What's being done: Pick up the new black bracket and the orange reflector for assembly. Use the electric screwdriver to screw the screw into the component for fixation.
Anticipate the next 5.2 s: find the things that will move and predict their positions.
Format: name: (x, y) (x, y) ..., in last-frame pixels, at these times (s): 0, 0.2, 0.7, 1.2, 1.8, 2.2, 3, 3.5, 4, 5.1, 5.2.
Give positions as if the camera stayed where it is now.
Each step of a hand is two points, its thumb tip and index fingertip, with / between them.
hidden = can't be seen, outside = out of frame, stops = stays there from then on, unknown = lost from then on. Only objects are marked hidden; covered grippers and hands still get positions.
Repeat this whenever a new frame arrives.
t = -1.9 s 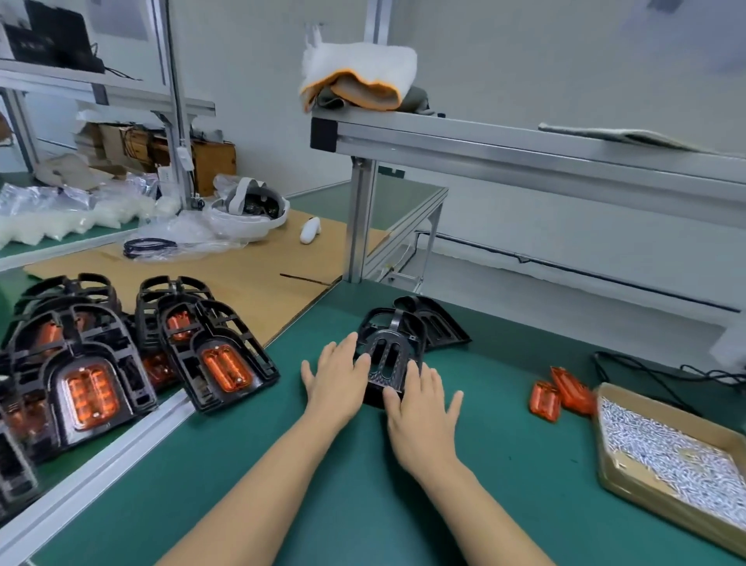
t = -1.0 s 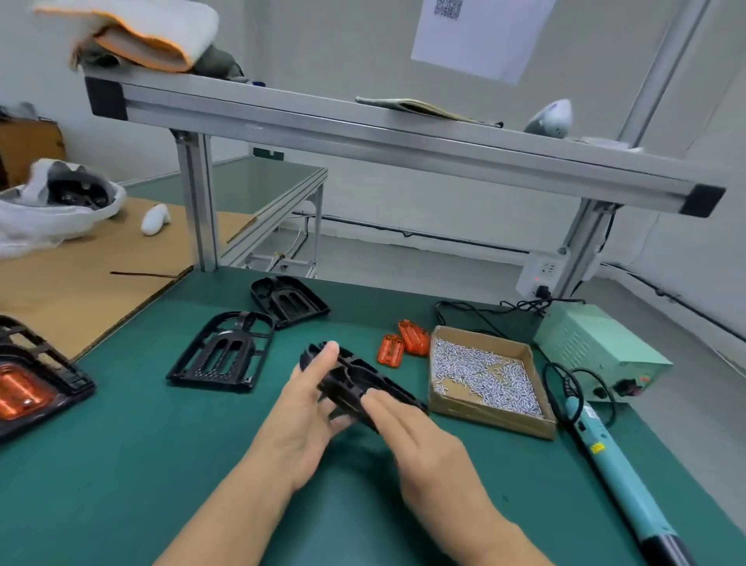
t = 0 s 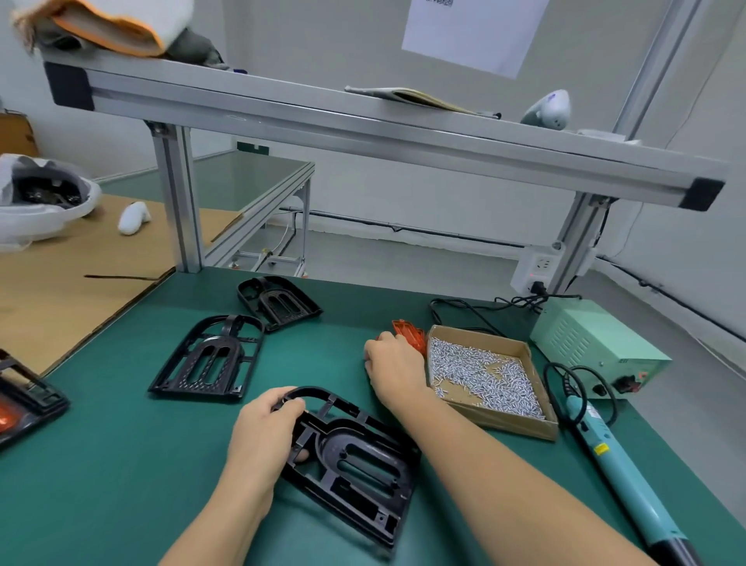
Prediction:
black plastic bracket: (350, 461) (358, 474) (366, 505) (366, 505) (366, 505) (366, 505) (364, 502) (368, 508) (371, 496) (377, 489) (377, 489)
orange reflector: (376, 370) (372, 379) (361, 407) (369, 414) (384, 424) (392, 435) (397, 507) (395, 510) (396, 504) (431, 494) (431, 494)
teal electric screwdriver: (625, 478) (625, 478) (625, 478) (625, 478) (625, 478) (625, 478) (625, 478) (625, 478) (625, 478) (648, 498) (651, 495)
left hand: (298, 401)/(307, 388) (301, 405)/(312, 393) (341, 380)/(347, 367) (346, 402)/(354, 375) (356, 408)/(368, 382) (367, 413)/(370, 395) (308, 434)/(348, 420) (372, 464)/(372, 444) (371, 459)/(364, 432) (421, 414)/(422, 406) (444, 400)/(448, 398)
right hand: (377, 354)/(370, 348) (382, 353)/(374, 352) (377, 435)/(373, 436) (409, 454)/(414, 403) (389, 460)/(400, 409) (392, 474)/(400, 424) (419, 528)/(400, 470) (401, 522)/(393, 460) (416, 507)/(404, 462) (601, 479)/(617, 464) (604, 481)/(620, 479)

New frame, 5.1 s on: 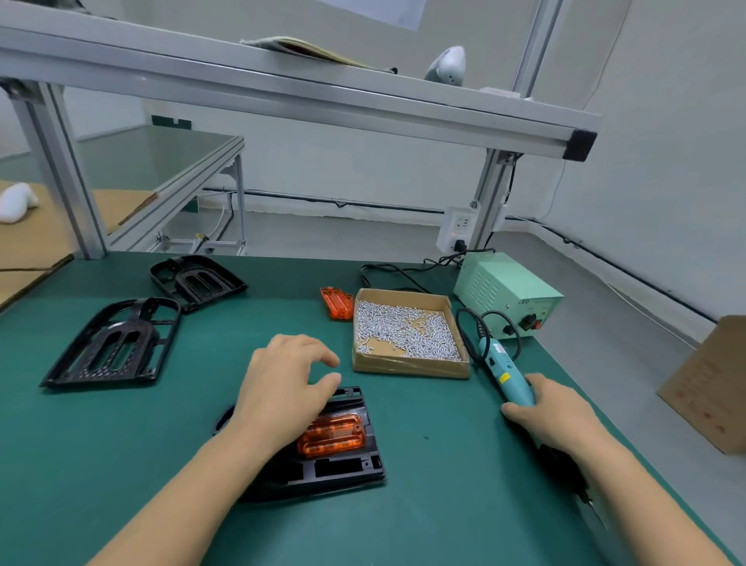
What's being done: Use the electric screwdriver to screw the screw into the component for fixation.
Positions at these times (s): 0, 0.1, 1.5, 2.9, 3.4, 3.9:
teal electric screwdriver: (530, 408) (532, 405) (485, 319) (495, 296) (471, 296) (462, 303)
left hand: (338, 368)/(341, 361) (361, 353)/(366, 351) (399, 342)/(411, 342) (343, 381)/(346, 369) (346, 397)/(349, 380) (345, 398)/(353, 386)
right hand: (505, 403)/(519, 389) (507, 404)/(521, 401) (448, 324)/(454, 307) (481, 269)/(497, 273) (464, 255)/(483, 264) (450, 271)/(471, 266)

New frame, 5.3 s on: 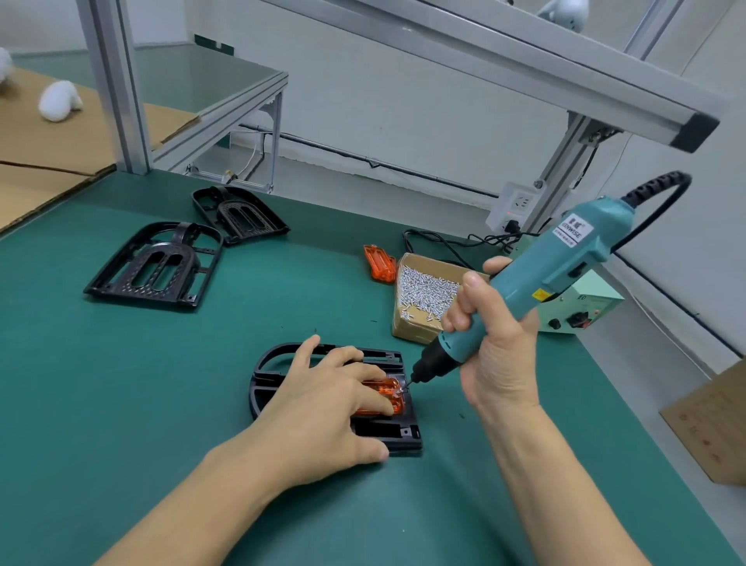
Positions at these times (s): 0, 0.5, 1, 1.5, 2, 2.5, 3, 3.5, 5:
teal electric screwdriver: (525, 286) (447, 249) (489, 268) (479, 271) (507, 256) (629, 299) (624, 329) (615, 327) (599, 297)
left hand: (400, 444)/(410, 397) (400, 443)/(410, 397) (400, 442)/(410, 396) (400, 443)/(410, 397) (399, 445)/(408, 397) (410, 435)/(408, 399) (441, 305)/(446, 310) (425, 304)/(431, 311) (379, 356)/(386, 349)
right hand: (459, 280)/(481, 268) (385, 278)/(395, 253) (427, 275)/(448, 250) (408, 302)/(425, 281) (432, 275)/(453, 248) (565, 265)/(588, 270) (565, 294)/(591, 299) (558, 295)/(580, 298) (567, 247)/(585, 256)

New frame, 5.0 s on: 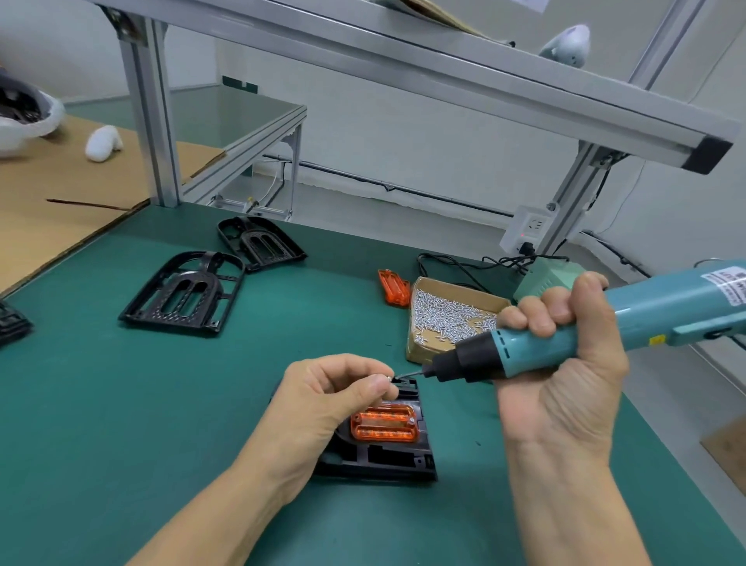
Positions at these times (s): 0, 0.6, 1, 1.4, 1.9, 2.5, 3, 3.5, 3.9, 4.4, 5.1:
teal electric screwdriver: (606, 326) (591, 323) (577, 330) (569, 328) (480, 303) (423, 289) (395, 279) (381, 277) (400, 280) (416, 284) (411, 294)
small silver screw: (394, 379) (387, 374) (384, 376) (389, 394) (358, 411) (347, 416) stops
left hand: (390, 383)/(398, 376) (386, 382)/(394, 370) (381, 382)/(389, 372) (359, 369)/(360, 328) (375, 477)/(368, 366) (380, 470)/(369, 365) (376, 469)/(360, 363) stops
right hand: (572, 276)/(591, 285) (549, 275)/(572, 281) (537, 283)/(557, 287) (524, 287)/(548, 290) (425, 293)/(446, 280) (379, 292)/(396, 276) (354, 288)/(370, 273) (344, 295)/(355, 272) (352, 298)/(375, 272) (359, 299)/(382, 276) (358, 315)/(373, 287)

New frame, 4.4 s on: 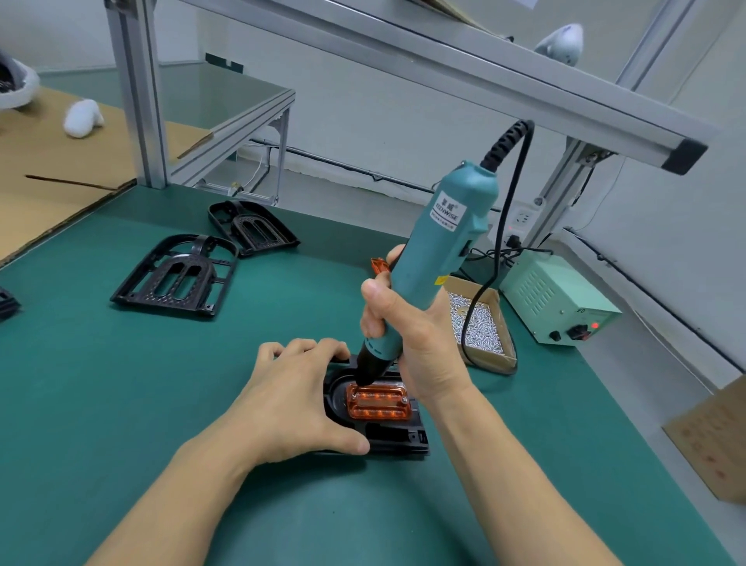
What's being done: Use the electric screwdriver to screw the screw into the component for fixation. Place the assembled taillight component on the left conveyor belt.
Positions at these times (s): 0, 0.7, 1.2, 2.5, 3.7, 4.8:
black plastic bracket: (351, 405) (349, 407) (350, 406) (357, 403) (357, 403) (318, 332)
orange reflector: (378, 401) (378, 401) (378, 401) (378, 401) (379, 400) (322, 346)
teal electric screwdriver: (425, 266) (422, 275) (420, 272) (602, 441) (587, 413) (587, 413)
left hand: (370, 448)/(356, 350) (372, 448)/(354, 350) (369, 447)/(353, 349) (369, 447)/(354, 342) (370, 447)/(360, 342) (318, 347)/(277, 298)
right hand: (362, 283)/(382, 261) (361, 298)/(376, 272) (358, 297)/(377, 280) (567, 411)/(597, 431) (375, 462)/(355, 337) (334, 340)/(359, 306)

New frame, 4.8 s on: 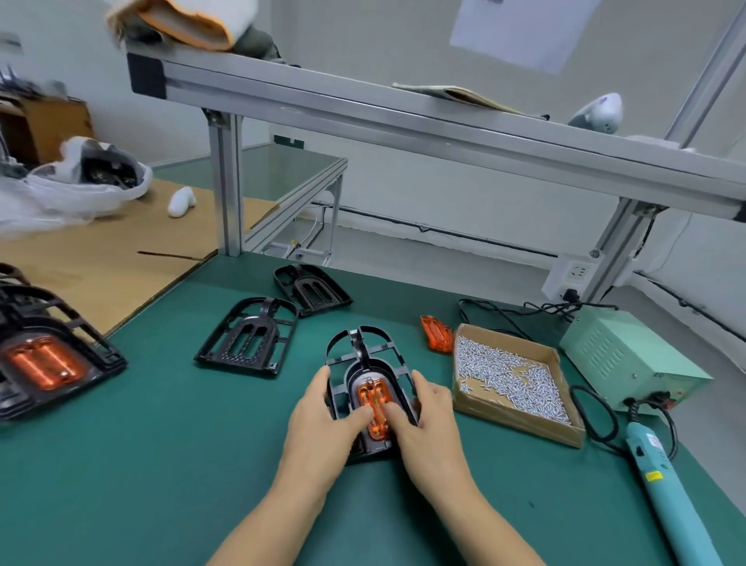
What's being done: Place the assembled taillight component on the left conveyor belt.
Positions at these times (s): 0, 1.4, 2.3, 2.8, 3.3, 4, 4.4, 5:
black plastic bracket: (371, 393) outside outside outside outside outside stops
orange reflector: (374, 407) outside outside outside outside outside stops
left hand: (370, 408)/(333, 358) outside outside outside outside (22, 295)/(24, 253) (160, 322)/(160, 280) (214, 349)/(197, 311)
right hand: (386, 402)/(410, 366) (41, 353)/(2, 305) outside outside outside (101, 326)/(97, 284) (198, 336)/(193, 293) (269, 355)/(277, 315)

